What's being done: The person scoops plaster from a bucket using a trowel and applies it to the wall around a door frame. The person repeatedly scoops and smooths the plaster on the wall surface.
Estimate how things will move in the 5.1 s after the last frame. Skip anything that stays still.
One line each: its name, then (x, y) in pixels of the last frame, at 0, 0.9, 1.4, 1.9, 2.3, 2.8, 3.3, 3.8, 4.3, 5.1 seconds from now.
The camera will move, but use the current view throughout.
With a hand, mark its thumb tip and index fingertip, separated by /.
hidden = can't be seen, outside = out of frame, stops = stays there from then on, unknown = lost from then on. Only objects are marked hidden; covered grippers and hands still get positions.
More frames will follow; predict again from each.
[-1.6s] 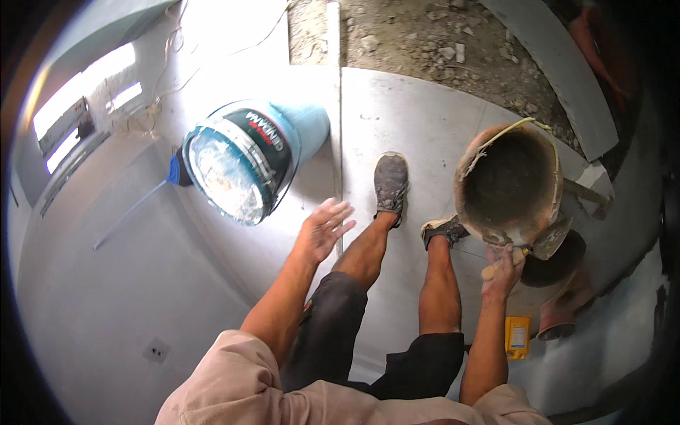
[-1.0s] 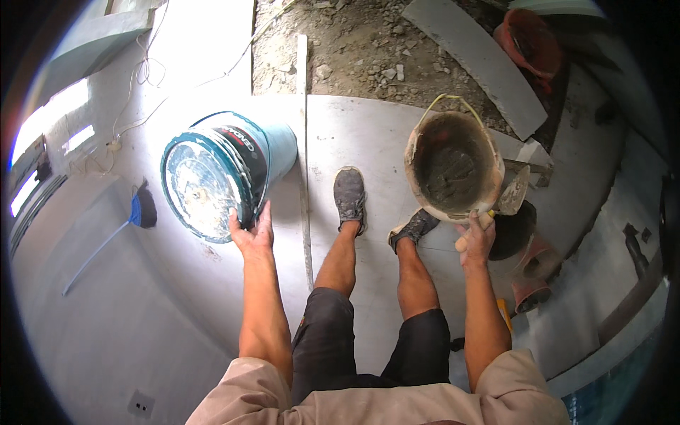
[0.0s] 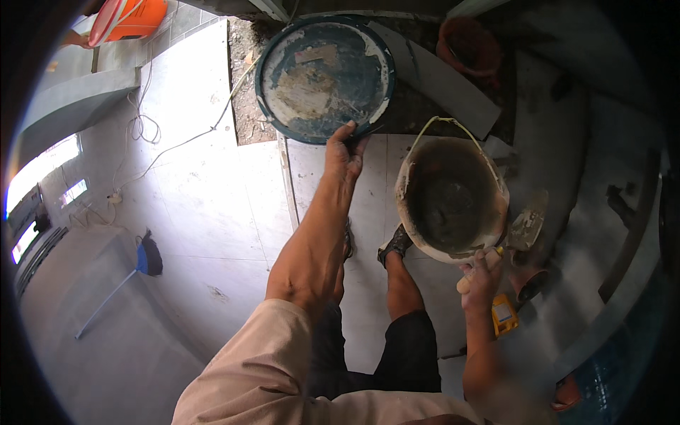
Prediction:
large paint bucket with teal lid: (324, 81) (306, 77) (306, 77) (306, 77) (306, 77) (306, 77) (306, 77) (306, 77) (352, 4) (285, 58)
orange plaster bucket with yellow handle: (452, 199) (360, 384) (125, 359) (140, 270) (155, 258) (126, 160) (172, 208) (221, 206) (237, 198) (237, 198)
trowel with wooden handle: (513, 236) (581, 338) (93, 379) (119, 151) hidden hidden (656, 162) (494, 77) (448, 64) (369, 55)
left hand: (348, 121)/(350, 121) (264, 301)/(294, 290) (154, 322)/(174, 307) (143, 317)/(144, 298) (152, 309)/(151, 290) (159, 263)/(163, 245) (177, 259)/(182, 253) (241, 229)/(245, 224) (312, 72)/(309, 87) (232, 86)/(232, 92)
right hand: (482, 252)/(484, 249) (473, 406)/(491, 386) outside/(172, 417) (173, 325)/(175, 277) unknown

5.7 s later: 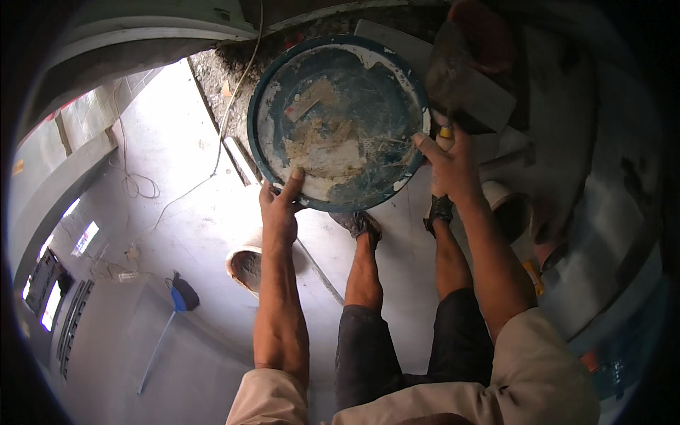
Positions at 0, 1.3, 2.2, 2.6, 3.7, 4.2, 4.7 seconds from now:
large paint bucket with teal lid: (340, 122) (382, 137) (380, 117) stops
orange plaster bucket with yellow handle: (244, 266) (244, 266) (243, 296) (185, 381) hidden hidden hidden
trowel with wooden handle: (448, 104) (512, 145) (608, 273) (617, 230) hidden hidden hidden
left hand: (301, 172)/(297, 168) (303, 270)/(322, 267) (254, 319)/(256, 315) (183, 409)/(174, 398) unknown
right hand: (418, 139)/(427, 125) (490, 150)/(491, 143) (586, 303)/(587, 295) (602, 251)/(598, 239) unknown

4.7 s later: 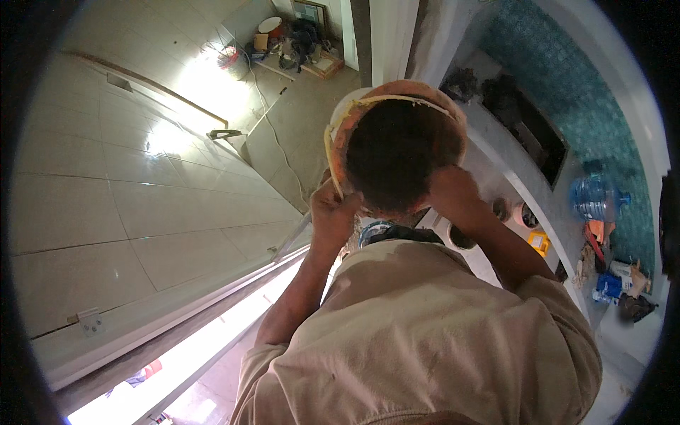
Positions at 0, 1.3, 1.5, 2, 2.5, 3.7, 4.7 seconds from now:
orange plaster bucket with yellow handle: (397, 149) (374, 151) (375, 149) (336, 160) (327, 191) (283, 210) (294, 216)
trowel with wooden handle: hidden hidden hidden (343, 189) (203, 319) hidden hidden
left hand: (358, 196)/(358, 181) (344, 211)/(344, 203) (344, 211)/(342, 204) (311, 227)/(306, 215) (301, 242)/(297, 236) (287, 276)/(285, 266) (290, 281)/(288, 269)
right hand: (431, 188)/(434, 177) (412, 175)/(415, 173) (408, 183)/(412, 182) (394, 201)/(409, 212) (395, 334)/(388, 233) unknown

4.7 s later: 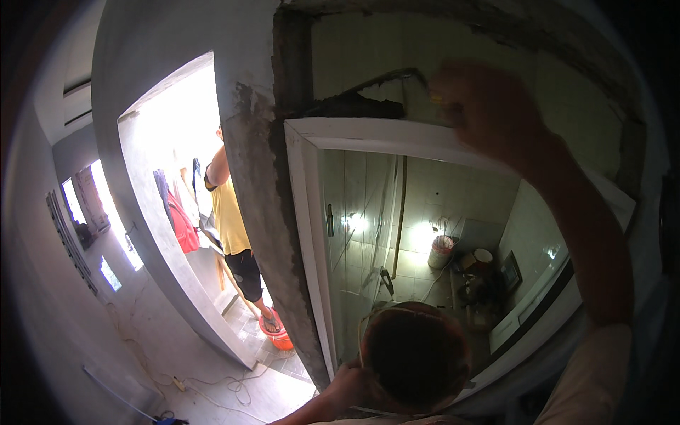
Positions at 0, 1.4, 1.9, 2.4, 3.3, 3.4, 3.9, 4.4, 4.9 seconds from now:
orange plaster bucket with yellow handle: (414, 356) (414, 348) (414, 347) (405, 334) (443, 334) (442, 333) (447, 342) (424, 348) (420, 342)
trowel with wooden handle: (385, 81) (430, 77) (438, 88) (473, 278) hidden hidden hidden (431, 342) (471, 96)
left hand: (374, 373)/(378, 369) (372, 365)/(376, 358) (373, 363)/(376, 356) (357, 356)/(361, 348) (397, 355)/(401, 350) (397, 355)/(401, 351) (399, 362)/(404, 356) (376, 362)/(377, 353) (371, 359)/(375, 352)
right hand: (459, 109)/(442, 88) (492, 100)/(479, 78) (496, 114)/(489, 98) (514, 322)/(518, 306) (449, 366)/(453, 358) (453, 367)/(457, 360) (432, 372)/(431, 372) (464, 367)/(460, 371) (546, 127)/(541, 151)

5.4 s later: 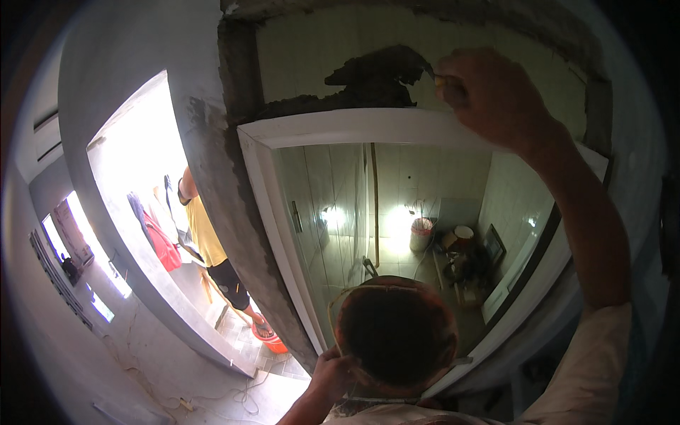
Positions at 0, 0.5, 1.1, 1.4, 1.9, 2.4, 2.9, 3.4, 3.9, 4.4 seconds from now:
orange plaster bucket with yellow handle: (395, 335) (401, 331) (397, 324) (400, 321) (422, 306) (432, 303) (442, 304) (446, 298) stops
trowel with wooden handle: (391, 66) (440, 72) (414, 79) hidden hidden hidden hidden hidden hidden hidden
left hand: (356, 357)/(358, 350) (359, 354)/(362, 345) (355, 351)/(360, 341) (354, 351)/(356, 344) (382, 332)/(388, 323) (394, 328)/(399, 317) (398, 319)/(402, 307) (406, 316)/(410, 304) (422, 325)/(426, 315) (414, 317)/(417, 307)
right hand: (454, 84)/(449, 71) (497, 105)/(487, 85) (470, 106)/(464, 86) (494, 115)/(485, 98) (459, 336)/(457, 325) (455, 333)/(456, 326) (462, 320)/(462, 305) (461, 328)/(460, 313) (466, 320)/(468, 310) (456, 333)/(458, 323)

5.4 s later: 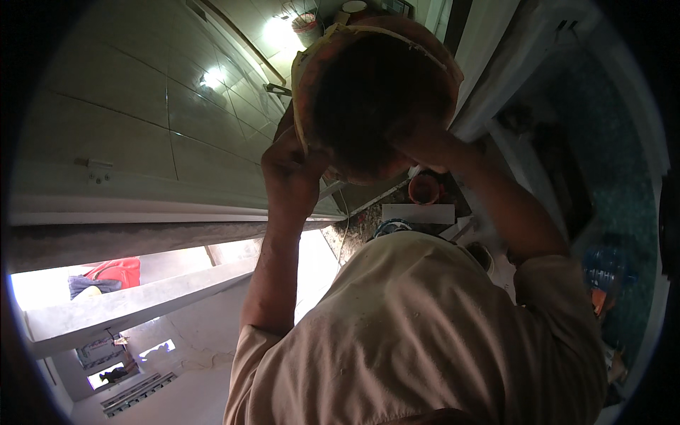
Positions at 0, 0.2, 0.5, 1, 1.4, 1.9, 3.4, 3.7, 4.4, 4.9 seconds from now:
orange plaster bucket with yellow handle: (374, 98) (372, 109) (362, 120) (341, 150) (326, 145) (336, 140) (372, 129) (423, 132) (476, 151) (474, 141)
trowel with wooden handle: hidden hidden (382, 153) (299, 92) hidden hidden hidden hidden hidden hidden
left hand: (325, 151)/(327, 137) (326, 154)/(327, 139) (311, 158)/(310, 148) (284, 193)/(285, 181) (281, 200)/(284, 188) (290, 198)/(291, 186) (325, 196)/(327, 181) (388, 174)/(391, 160) (467, 172)/(464, 161) (465, 167)/(461, 156)
right hand: (396, 141)/(394, 137) (383, 154)/(387, 160) (409, 154)/(415, 168) outside/(465, 13) unknown

